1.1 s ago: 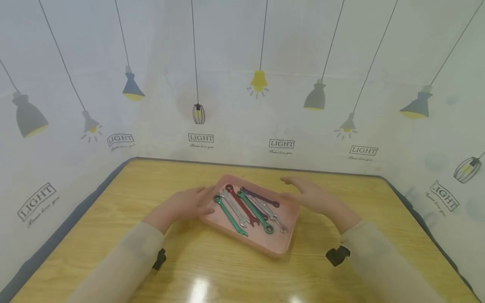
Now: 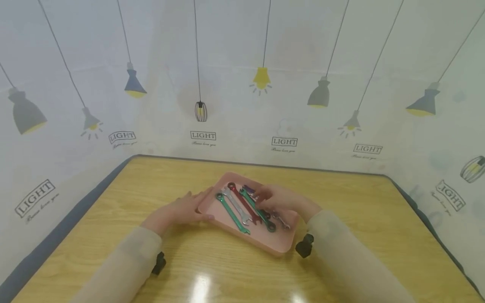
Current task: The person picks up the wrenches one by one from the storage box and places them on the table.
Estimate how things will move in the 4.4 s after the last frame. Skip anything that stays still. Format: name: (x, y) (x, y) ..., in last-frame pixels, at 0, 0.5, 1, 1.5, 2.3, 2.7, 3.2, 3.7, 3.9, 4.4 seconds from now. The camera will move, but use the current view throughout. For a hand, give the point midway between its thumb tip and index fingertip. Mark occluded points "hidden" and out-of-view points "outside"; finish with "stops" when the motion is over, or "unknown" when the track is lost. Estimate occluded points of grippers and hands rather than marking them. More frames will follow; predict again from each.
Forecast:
green ratchet wrench: (257, 210) (257, 210) (255, 211) (254, 210) (255, 212) (257, 210) (259, 209) (277, 195) (289, 193) (305, 193)
right hand: (253, 200) (255, 203) (252, 207) (251, 208) (253, 211) (254, 209) (256, 204) (274, 193) (285, 190) (302, 189)

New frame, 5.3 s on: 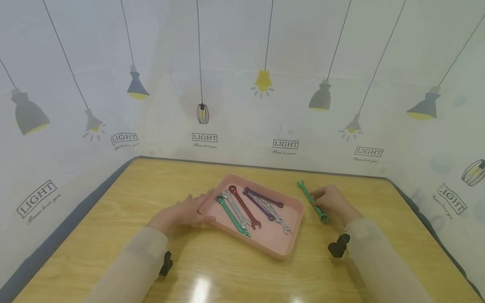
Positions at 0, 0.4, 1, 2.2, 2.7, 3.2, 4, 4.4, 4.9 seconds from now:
silver open-end wrench: (266, 206) (266, 206) (266, 206) (266, 206) (266, 206) (266, 207) (270, 209) (272, 211) (284, 199)
right hand: (310, 198) (311, 199) (307, 190) (267, 200) (265, 204) (266, 205) (269, 208) (271, 206) (282, 198)

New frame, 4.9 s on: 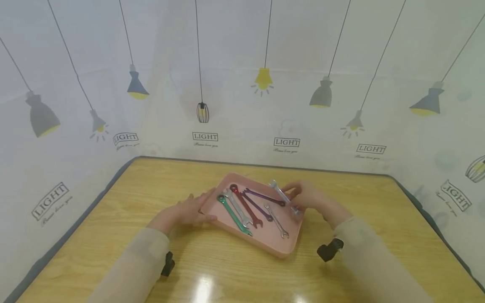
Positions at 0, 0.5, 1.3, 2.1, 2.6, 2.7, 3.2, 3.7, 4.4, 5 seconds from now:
silver open-end wrench: (285, 198) (309, 191) (326, 198) (327, 201) (325, 199) (326, 198) (325, 198) (320, 198) stops
right hand: (283, 196) (306, 189) (323, 195) (322, 197) (322, 196) (322, 196) (324, 194) (319, 189) (293, 187) (271, 190)

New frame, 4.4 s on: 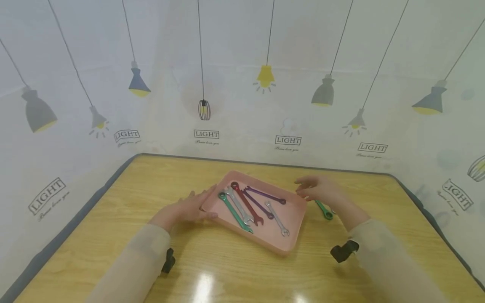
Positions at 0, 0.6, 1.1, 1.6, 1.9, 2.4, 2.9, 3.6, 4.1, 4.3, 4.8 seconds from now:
right hand: (294, 185) (271, 188) (258, 187) (252, 186) (251, 189) (251, 195) (248, 198) (249, 197) (250, 195) (251, 195) (255, 188)

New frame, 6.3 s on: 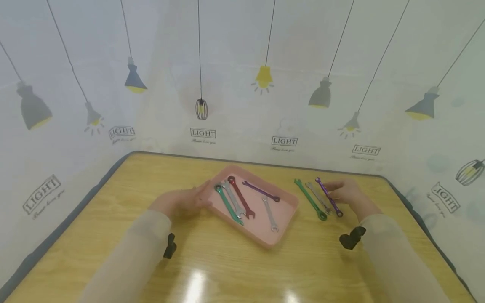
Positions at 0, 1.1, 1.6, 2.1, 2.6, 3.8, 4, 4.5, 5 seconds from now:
right hand: (321, 189) (325, 189) (320, 182) (294, 177) (267, 176) (230, 183) (228, 188) (222, 193) unknown

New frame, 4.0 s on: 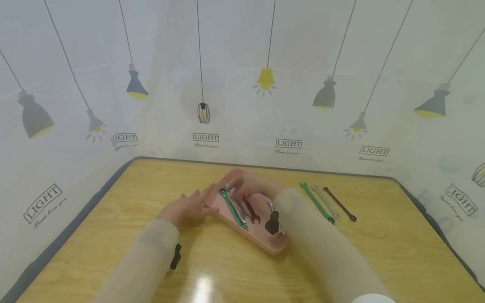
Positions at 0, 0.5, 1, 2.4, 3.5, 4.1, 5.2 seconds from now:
green ratchet wrench: (233, 210) (234, 210) hidden (238, 209) (259, 202) (291, 200) (335, 204)

